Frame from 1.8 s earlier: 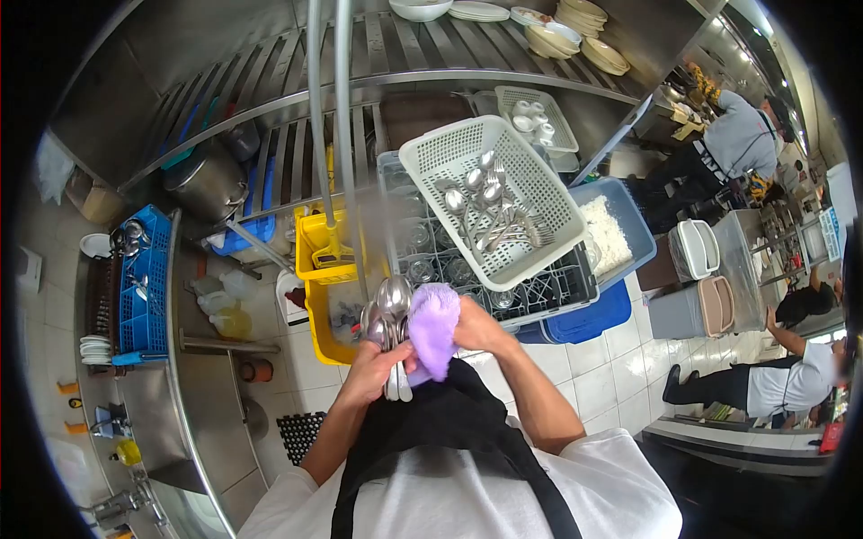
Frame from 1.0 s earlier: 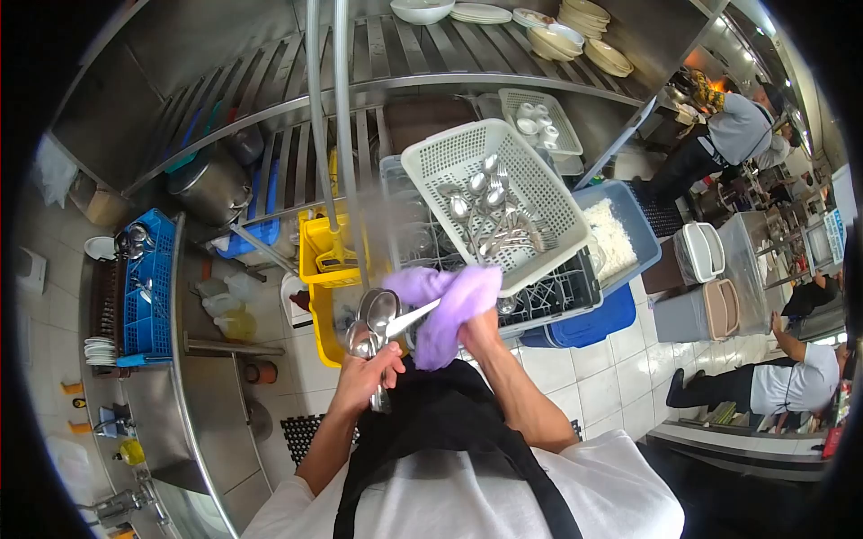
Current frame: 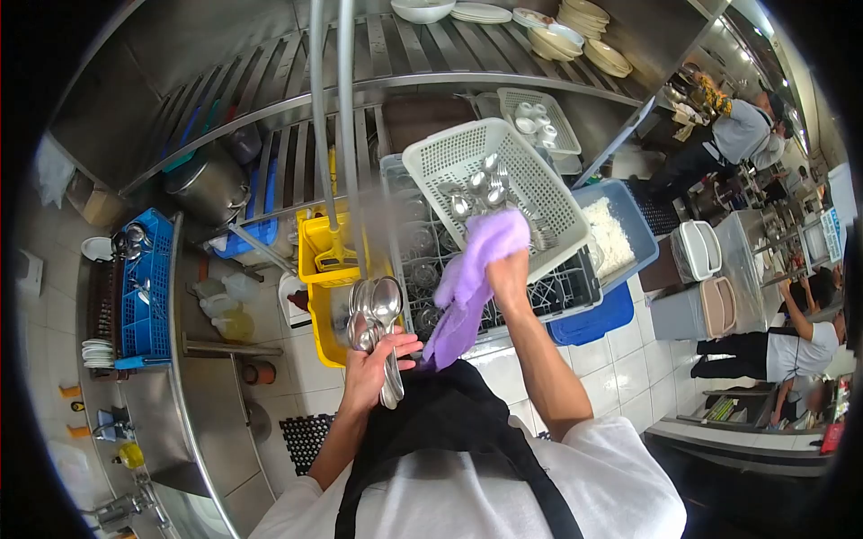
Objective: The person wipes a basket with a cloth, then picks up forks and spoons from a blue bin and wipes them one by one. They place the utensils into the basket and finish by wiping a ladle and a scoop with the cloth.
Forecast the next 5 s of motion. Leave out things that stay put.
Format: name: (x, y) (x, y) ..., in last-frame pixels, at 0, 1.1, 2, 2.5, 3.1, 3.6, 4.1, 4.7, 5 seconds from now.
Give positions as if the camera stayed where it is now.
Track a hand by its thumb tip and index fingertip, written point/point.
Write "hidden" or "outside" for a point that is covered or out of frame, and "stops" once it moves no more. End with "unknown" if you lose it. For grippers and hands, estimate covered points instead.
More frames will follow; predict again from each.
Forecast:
purple cloth: (475, 272) (462, 284) (433, 338) (470, 291) (473, 317) (459, 280) (425, 326) (450, 324) (472, 328)
bunch of large metal spoons: (376, 319) (394, 319) (397, 314) (388, 310) (395, 300) (392, 303) (364, 293) (388, 309) (385, 309)
left hand: (392, 333)/(396, 324) (402, 328)/(409, 327) (415, 332)/(404, 315) (393, 319)/(398, 317) (409, 315)/(407, 318) (409, 311)/(408, 317) (381, 295)/(388, 301) (407, 314)/(408, 314) (394, 319)/(399, 319)
right hand: (483, 237)/(479, 228) (469, 249)/(465, 244) (421, 319)/(411, 321) (463, 277)/(460, 264) (497, 295)/(491, 284) (435, 311)/(433, 291) (453, 328)/(439, 320) (469, 299)/(445, 292) (485, 306)/(463, 304)

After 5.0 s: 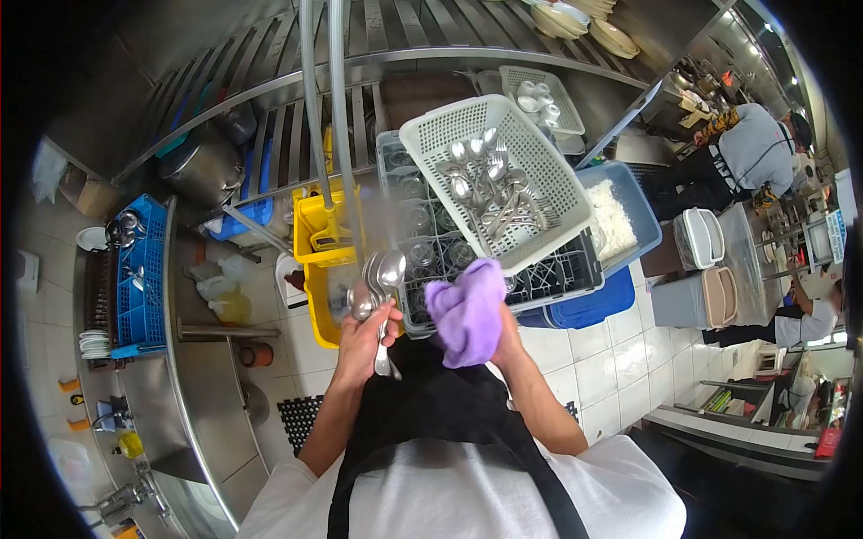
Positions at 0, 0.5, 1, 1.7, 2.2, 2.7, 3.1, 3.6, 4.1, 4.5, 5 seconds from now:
purple cloth: (468, 311) (430, 314) (427, 315) (430, 282) (421, 314) (423, 298) (446, 281) (455, 279) (427, 289) (431, 295) (429, 302)
bunch of large metal spoons: (378, 291) (391, 302) (391, 299) (384, 303) (389, 301) (379, 306) (391, 293) (382, 286) (394, 312) hidden hidden
left hand: (387, 301)/(392, 301) (416, 311)/(415, 317) (403, 316)/(404, 317) (411, 303)/(412, 308) (405, 314)/(406, 308) (402, 310)/(407, 311) (403, 309)/(405, 311) (387, 305)/(398, 300) (411, 307)/(419, 313) (400, 317)/(410, 323) (411, 322)/(419, 334)
right hand: (482, 288)/(459, 286) (426, 293)/(412, 293) (425, 296)/(413, 292) (444, 258)/(430, 253) (418, 297)/(409, 293) (412, 283)/(411, 277) (466, 245)/(453, 243) (469, 240)/(460, 241) (427, 266)/(418, 262) (441, 269)/(437, 271) (428, 290)/(423, 282)

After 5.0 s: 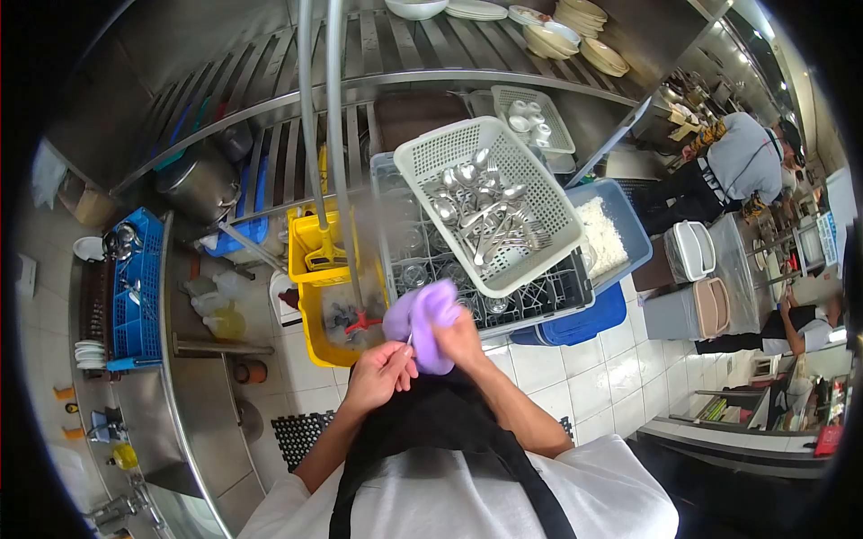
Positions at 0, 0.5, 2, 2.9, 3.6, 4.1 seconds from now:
purple cloth: (423, 323) (445, 316) (384, 309) (246, 312) (251, 277) (327, 306)
bunch of metal teaspoons: hidden hidden (115, 294) (120, 287) (235, 297) (284, 315)
left hand: (406, 343)/(414, 354) (415, 350)/(422, 363) (129, 304)/(116, 303) (125, 292)/(126, 293) (249, 308)/(256, 313) (306, 323)/(306, 339)
right hand: (422, 312)/(418, 304) (460, 303)/(446, 299) (382, 277)/(386, 263) (246, 297)/(253, 282) (256, 281)/(253, 280) (320, 304)/(321, 289)

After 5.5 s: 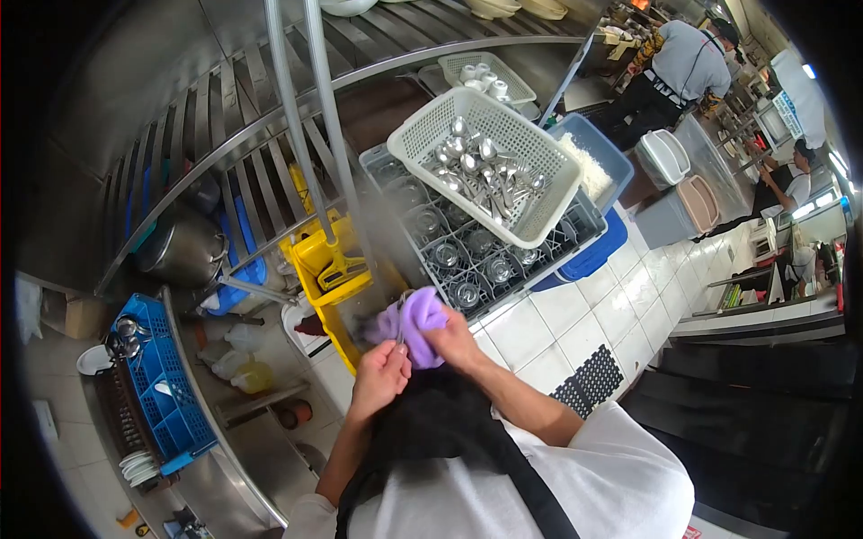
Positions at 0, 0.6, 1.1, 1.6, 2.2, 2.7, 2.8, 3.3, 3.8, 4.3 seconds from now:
purple cloth: (414, 326) (407, 313) (428, 324) (432, 305) (453, 285) (424, 312) (440, 302) (359, 294) (401, 324) (495, 288)
bunch of metal teaspoons: (399, 338) (393, 336) (396, 304) (391, 303) (406, 310) (391, 299) (384, 297) (379, 318) (432, 255) hidden
left hand: (403, 345)/(410, 355) (397, 348)/(392, 331) (397, 339)/(394, 336) (398, 337)/(394, 337) (404, 333)/(402, 332) (401, 330)/(407, 328) (390, 330)/(398, 323) (378, 327)/(393, 334) (404, 341)/(408, 353) (161, 382)/(157, 371)
right hand: (419, 322)/(414, 304) (404, 305)/(400, 300) (448, 291)/(422, 290) (419, 297)/(419, 292) (482, 249)/(471, 250) (433, 285)/(424, 289) (461, 256)/(455, 264) (381, 276)/(379, 273) (418, 304)/(411, 301) (517, 226)/(511, 225)

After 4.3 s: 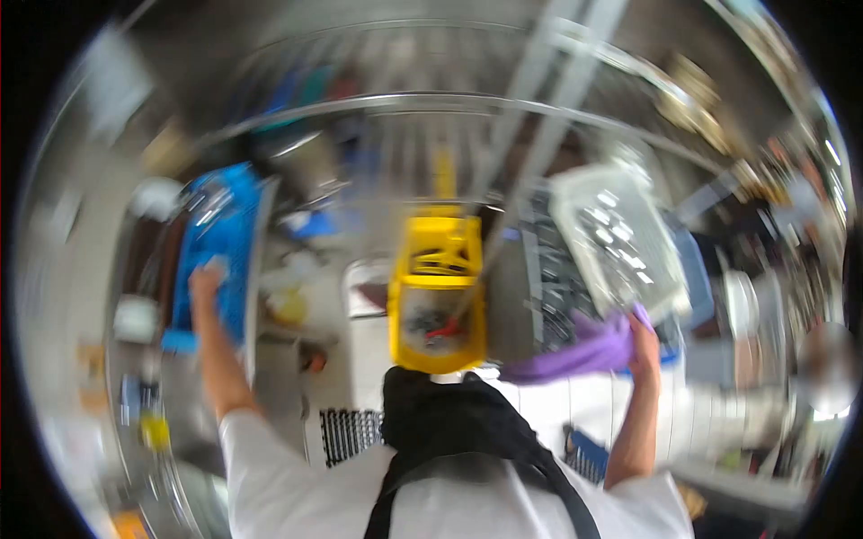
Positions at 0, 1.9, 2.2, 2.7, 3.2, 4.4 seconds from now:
purple cloth: (587, 350) hidden (600, 536) (632, 538) (620, 491) (659, 422)
white soup spoon: hidden hidden (592, 483) (611, 479) (589, 437) (643, 385)
white soup spoon: hidden hidden (636, 529) (657, 525) (641, 476) (674, 409)

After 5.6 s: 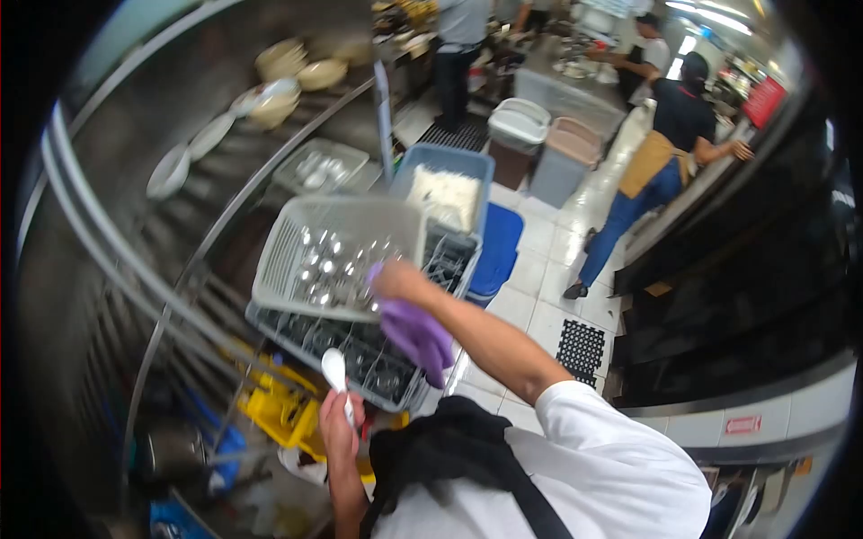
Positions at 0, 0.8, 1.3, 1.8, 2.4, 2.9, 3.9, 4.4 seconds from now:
purple cloth: (414, 333) (452, 346) (449, 348) (432, 363) (401, 342) (338, 435) (301, 522) hidden
white soup spoon: (336, 372) (396, 341) (409, 346) (418, 305) (394, 273) stops
left hand: (343, 388)/(349, 377) (400, 363)/(402, 371) (415, 365)/(422, 372) (398, 353)/(399, 360) (380, 445)/(368, 440) (348, 509)/(359, 502) (159, 518)/(159, 519) unknown
right hand: (374, 278)/(383, 280) (442, 340)/(436, 338) (447, 302)/(433, 308) (417, 334)/(405, 350) (393, 315)/(387, 321) (316, 409)/(304, 416) (292, 519)/(295, 511) unknown

